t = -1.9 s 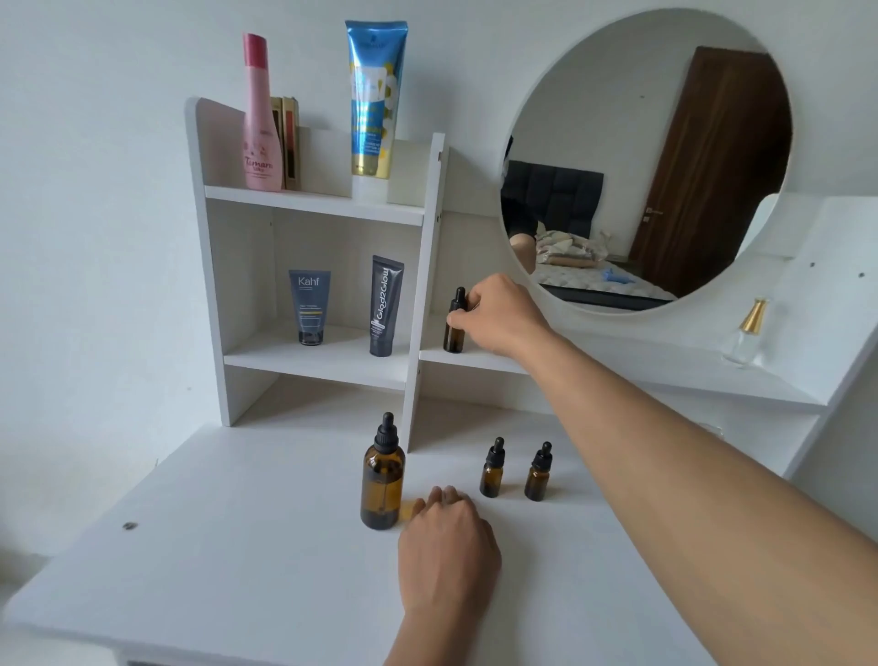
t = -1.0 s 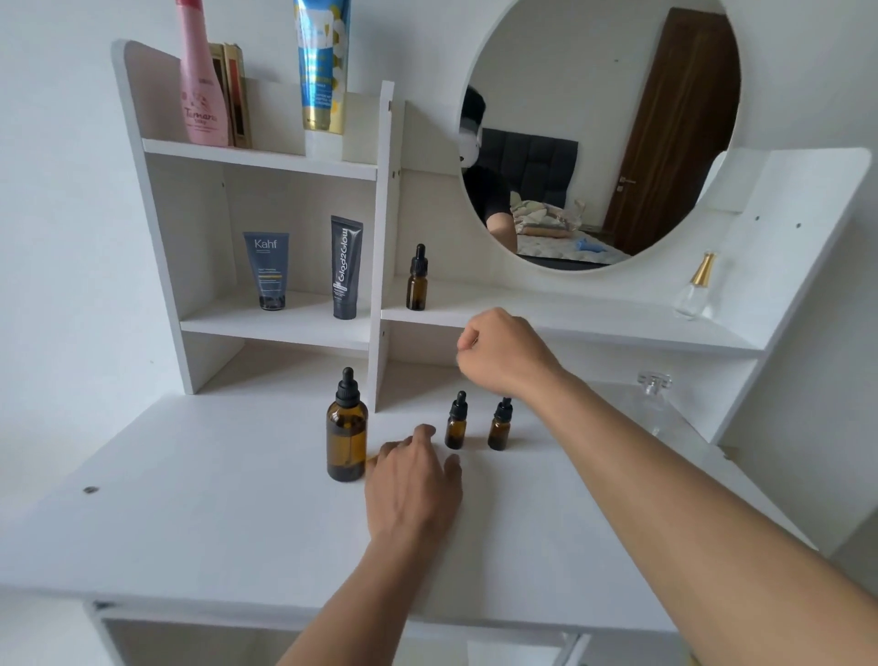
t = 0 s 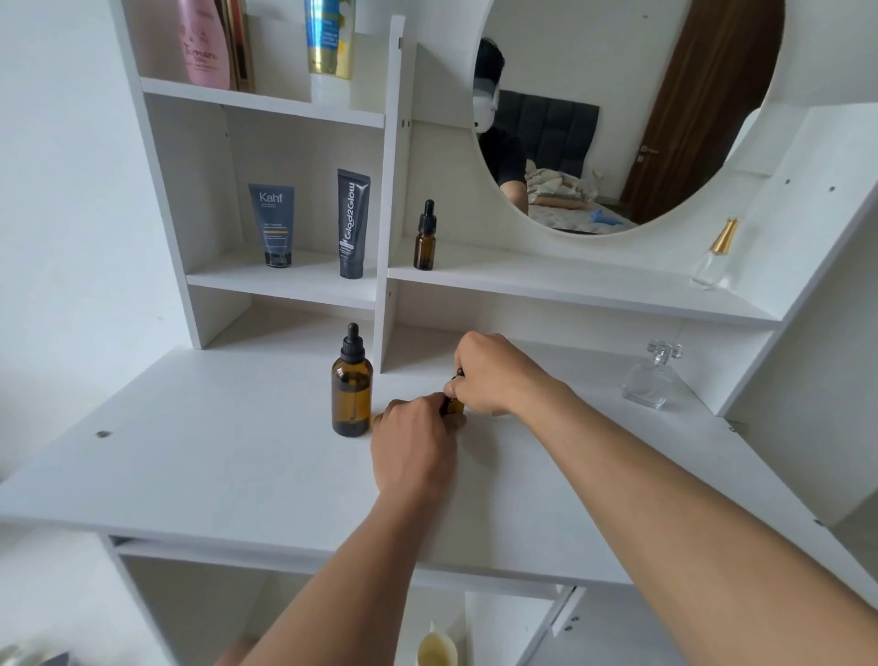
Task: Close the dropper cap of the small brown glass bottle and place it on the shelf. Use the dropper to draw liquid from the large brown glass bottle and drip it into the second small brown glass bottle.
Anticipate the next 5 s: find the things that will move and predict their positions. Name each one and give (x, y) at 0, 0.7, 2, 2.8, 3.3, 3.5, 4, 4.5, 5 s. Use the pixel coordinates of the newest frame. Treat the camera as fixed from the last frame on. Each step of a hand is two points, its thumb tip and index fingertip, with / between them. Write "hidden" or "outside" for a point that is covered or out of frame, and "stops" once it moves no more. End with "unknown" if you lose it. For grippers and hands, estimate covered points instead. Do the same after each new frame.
small black dropper cap: (460, 376) (458, 379) (493, 454) stops
left hand: (453, 407)/(452, 403) (452, 410)/(452, 410) (452, 411)/(447, 394) (425, 411)/(421, 400) (388, 396)/(323, 367) (375, 397)/(347, 383) (374, 397)/(349, 377) stops
right hand: (458, 385)/(474, 388) (474, 386)/(453, 388) (491, 449)/(503, 440) (486, 429)/(508, 416) (348, 340)/(379, 320) (338, 349)/(370, 357) (358, 344)/(354, 341) (354, 338)/(351, 339) (341, 327)/(359, 335)

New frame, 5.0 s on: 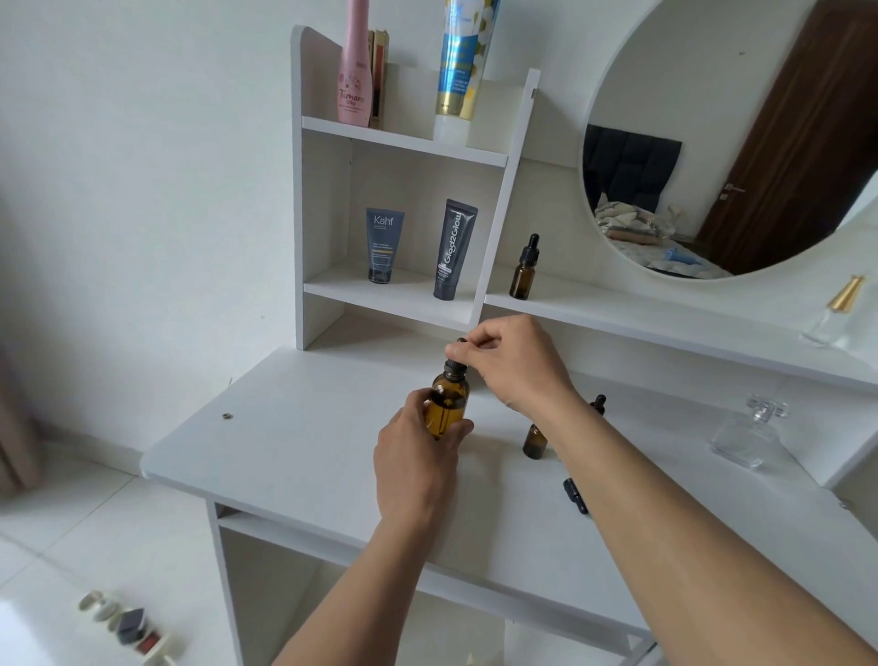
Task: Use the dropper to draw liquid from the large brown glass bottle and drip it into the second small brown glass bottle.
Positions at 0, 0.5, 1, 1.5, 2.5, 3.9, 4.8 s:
large black-capped glass dropper: (456, 367) (455, 365) (457, 361) (483, 304) (586, 356) (543, 294) (456, 368)
right hand: (445, 346)/(459, 356) (452, 342)/(460, 352) (458, 334)/(465, 346) (489, 275)/(494, 289) (601, 332)/(599, 340) (561, 265)/(561, 283) (460, 342)/(465, 353)

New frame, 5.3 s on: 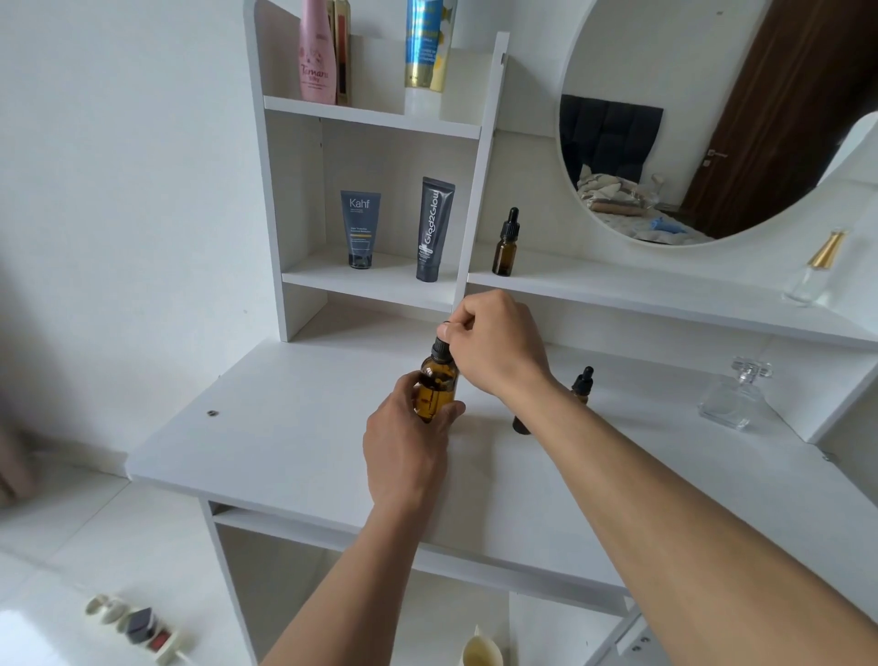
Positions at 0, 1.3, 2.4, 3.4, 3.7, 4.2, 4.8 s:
large black-capped glass dropper: (442, 349) (579, 305) (548, 349) (517, 260) (486, 271) (458, 310) (444, 349)
right hand: (447, 323)/(450, 341) (589, 281)/(589, 297) (556, 325)/(556, 343) (527, 230)/(526, 247) (493, 243)/(493, 256) (463, 284)/(468, 299) (448, 325)/(452, 342)

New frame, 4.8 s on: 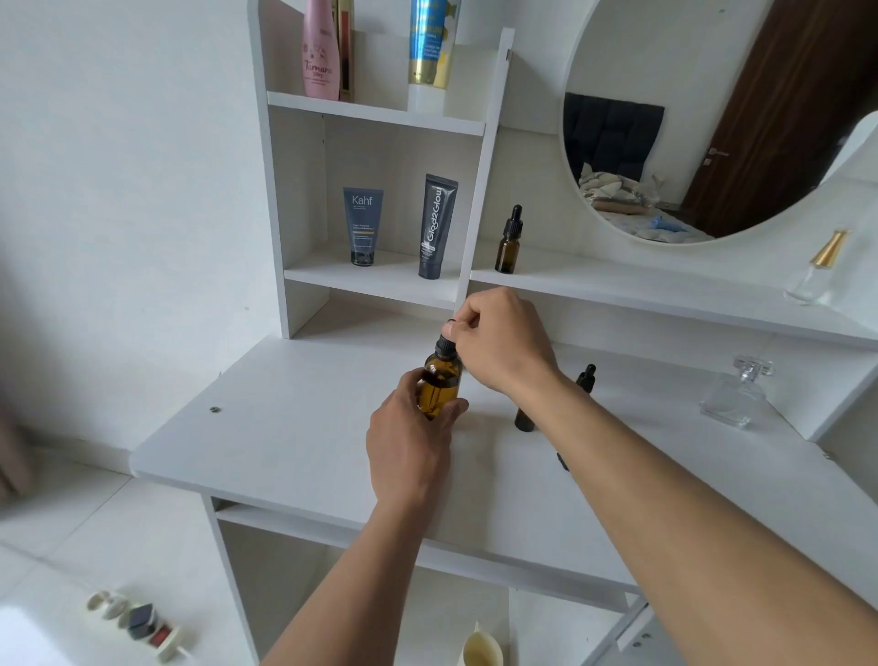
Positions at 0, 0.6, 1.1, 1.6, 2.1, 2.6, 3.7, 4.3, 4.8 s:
large black-capped glass dropper: (447, 346) (459, 309) (542, 270) (588, 310) (568, 332) (549, 351) (515, 263) (452, 323) (448, 342)
right hand: (451, 322)/(455, 339) (468, 282)/(469, 302) (558, 241)/(557, 259) (604, 287)/(603, 298) (581, 307)/(581, 320) (561, 328)/(562, 345) (530, 236)/(526, 253) (457, 299)/(457, 309) (435, 331)/(459, 340)

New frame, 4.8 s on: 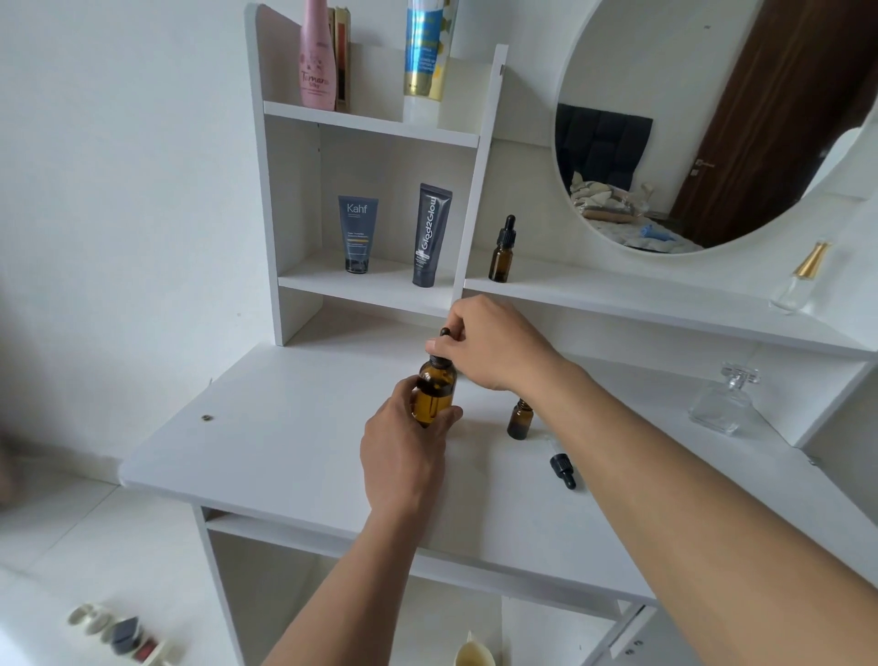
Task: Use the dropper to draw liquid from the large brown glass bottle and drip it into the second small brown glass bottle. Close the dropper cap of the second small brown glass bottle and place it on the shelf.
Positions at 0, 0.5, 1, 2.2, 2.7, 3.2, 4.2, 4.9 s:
small brown glass bottle: (520, 420) (520, 420) (520, 420) (525, 415) (522, 417) (522, 417) (521, 417) (547, 379)
small black dropper cap: (562, 468) (562, 468) (562, 468) (573, 390) (533, 392) (533, 387) (530, 391) (558, 347)
left hand: (454, 402)/(427, 375) (454, 404)/(431, 379) (461, 412)/(413, 372) (527, 428)/(525, 411) (527, 426)/(527, 415) (524, 426)/(524, 413) (523, 427)/(524, 420) (525, 417)/(516, 402)
right hand: (429, 339)/(453, 348) (425, 344)/(464, 355) (453, 328)/(480, 349) (569, 396)/(575, 388) (534, 402)/(524, 393) (518, 397)/(540, 397) (530, 395)/(539, 401) (553, 362)/(565, 373)

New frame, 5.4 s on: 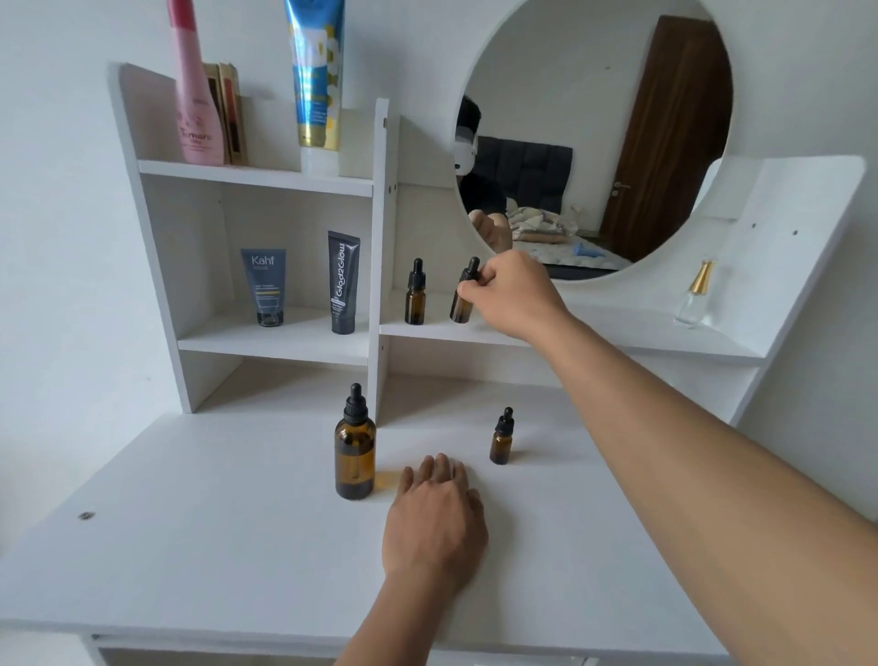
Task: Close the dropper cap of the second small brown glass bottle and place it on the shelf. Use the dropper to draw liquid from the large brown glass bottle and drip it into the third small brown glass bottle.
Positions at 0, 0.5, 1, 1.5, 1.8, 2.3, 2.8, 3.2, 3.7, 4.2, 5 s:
small brown glass bottle: (501, 448) (501, 448) (501, 448) (498, 442) (485, 449) (467, 468) (465, 468) (465, 463) (465, 463) (465, 468) (466, 480)
small black dropper cap: (505, 423) (505, 423) (505, 423) (507, 417) (498, 426) (482, 442) (476, 440) (484, 421) (514, 505) (509, 505) hidden
left hand: (465, 484)/(459, 463) (466, 485)/(461, 472) (463, 483)/(464, 490) (501, 451)/(477, 429) (495, 453)/(486, 440) (473, 478)/(472, 474) (463, 479)/(464, 474) (465, 478)/(463, 476) (464, 475)/(462, 468) (464, 483)/(463, 470) (384, 478)/(362, 452)
right hand: (466, 283)/(484, 306) (452, 289)/(473, 310) (496, 318)/(494, 319) (498, 424)/(509, 417) (496, 430)/(507, 440) (475, 452)/(490, 458) (469, 451)/(489, 457) (493, 418)/(478, 418) (513, 503)/(519, 506) (508, 503)/(521, 488) (475, 450)/(485, 427)

